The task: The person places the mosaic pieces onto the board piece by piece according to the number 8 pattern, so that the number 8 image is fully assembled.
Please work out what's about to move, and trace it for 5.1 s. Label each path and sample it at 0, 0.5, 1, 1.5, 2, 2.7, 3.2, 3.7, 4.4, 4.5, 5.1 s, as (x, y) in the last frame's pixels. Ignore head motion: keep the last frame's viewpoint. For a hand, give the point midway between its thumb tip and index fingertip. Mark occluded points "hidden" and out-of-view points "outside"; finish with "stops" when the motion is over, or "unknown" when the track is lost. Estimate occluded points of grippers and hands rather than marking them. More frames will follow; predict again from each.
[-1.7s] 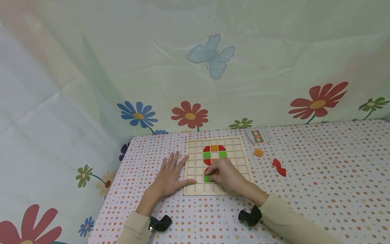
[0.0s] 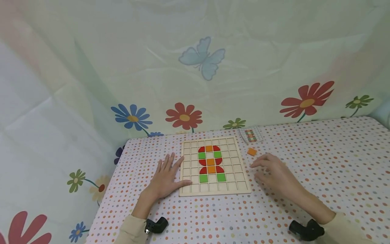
red quarter-circle mosaic piece: (274, 169) (274, 169) (274, 169) (264, 168) (215, 177) (205, 188) stops
right hand: (261, 172) (281, 170) (282, 171) (268, 170) (220, 176) (209, 185) (210, 186) (220, 174) (258, 152) stops

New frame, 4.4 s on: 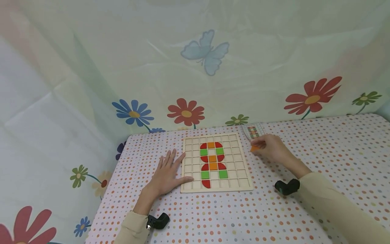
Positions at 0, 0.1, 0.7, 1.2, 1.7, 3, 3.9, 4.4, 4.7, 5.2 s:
orange square mosaic piece: (255, 148) (255, 149) (256, 149) (223, 165) (215, 183) stops
red quarter-circle mosaic piece: (273, 156) (273, 156) (273, 156) (273, 156) (273, 156) (273, 156) (273, 154) (265, 158) (239, 172) (223, 183)
right hand: (261, 150) (261, 150) (260, 151) (229, 167) (219, 182) (245, 164) (277, 155) (267, 161) (243, 175) (230, 182)

